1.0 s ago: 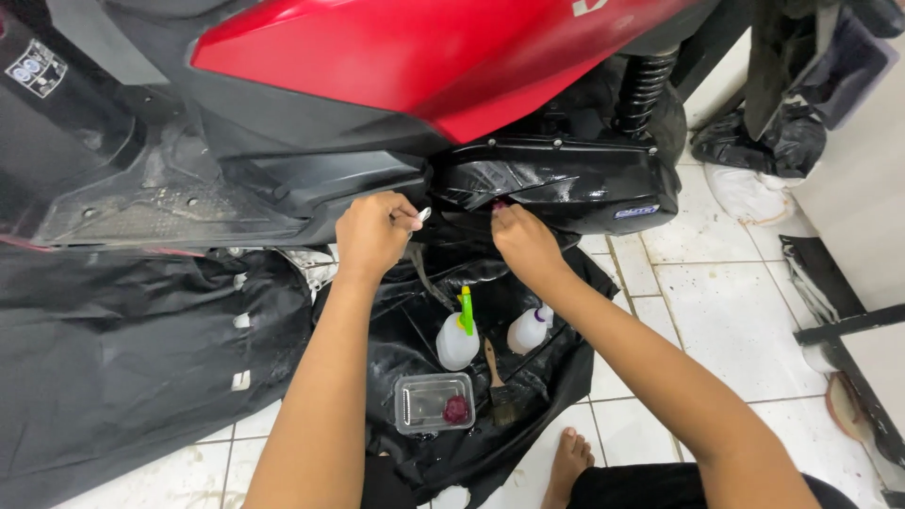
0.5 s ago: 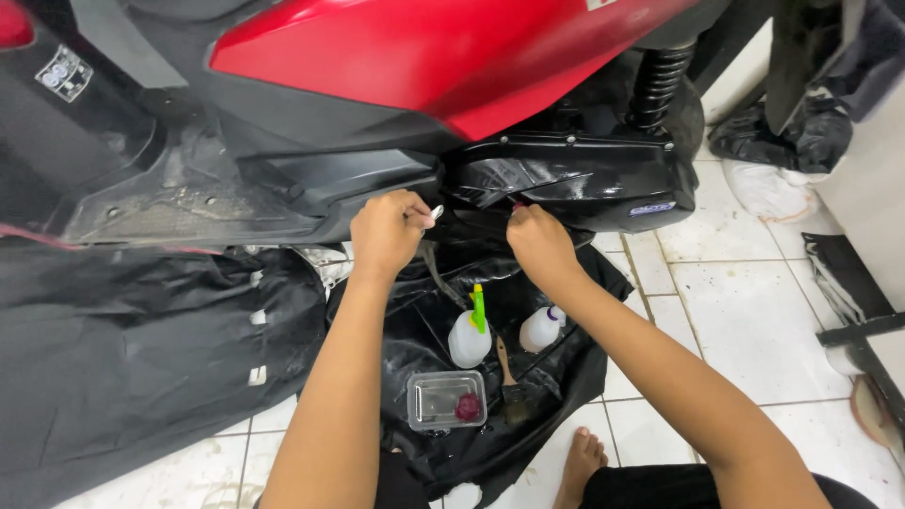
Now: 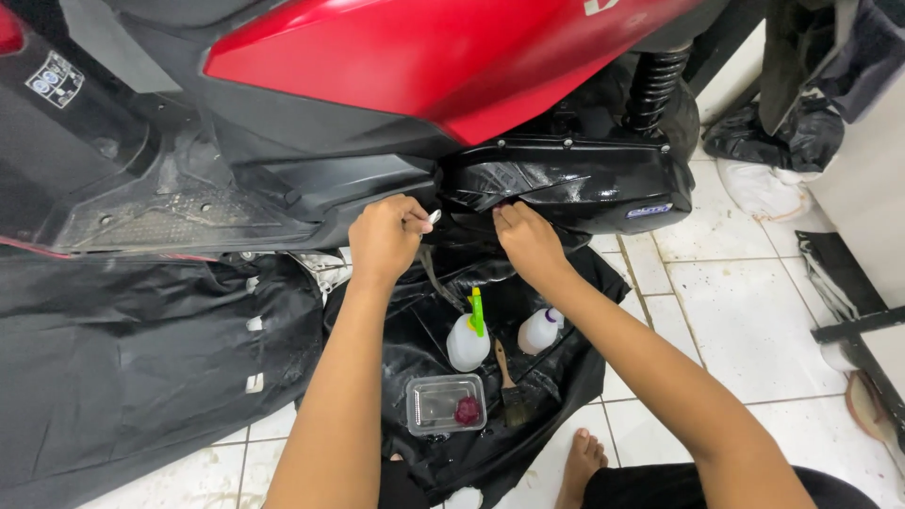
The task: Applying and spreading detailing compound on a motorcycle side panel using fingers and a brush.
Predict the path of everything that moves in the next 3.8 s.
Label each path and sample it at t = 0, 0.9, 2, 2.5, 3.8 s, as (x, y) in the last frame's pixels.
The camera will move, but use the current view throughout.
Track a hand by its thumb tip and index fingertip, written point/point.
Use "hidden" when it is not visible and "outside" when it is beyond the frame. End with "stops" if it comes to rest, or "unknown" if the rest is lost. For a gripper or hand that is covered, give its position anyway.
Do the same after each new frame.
small maroon scrub pad: (503, 206) (510, 206) (499, 210) (493, 229) (490, 275)
right hand: (505, 221)/(500, 217) (515, 222)/(513, 225) (508, 226)/(498, 220) (501, 217)/(491, 210) (492, 267)/(492, 256)

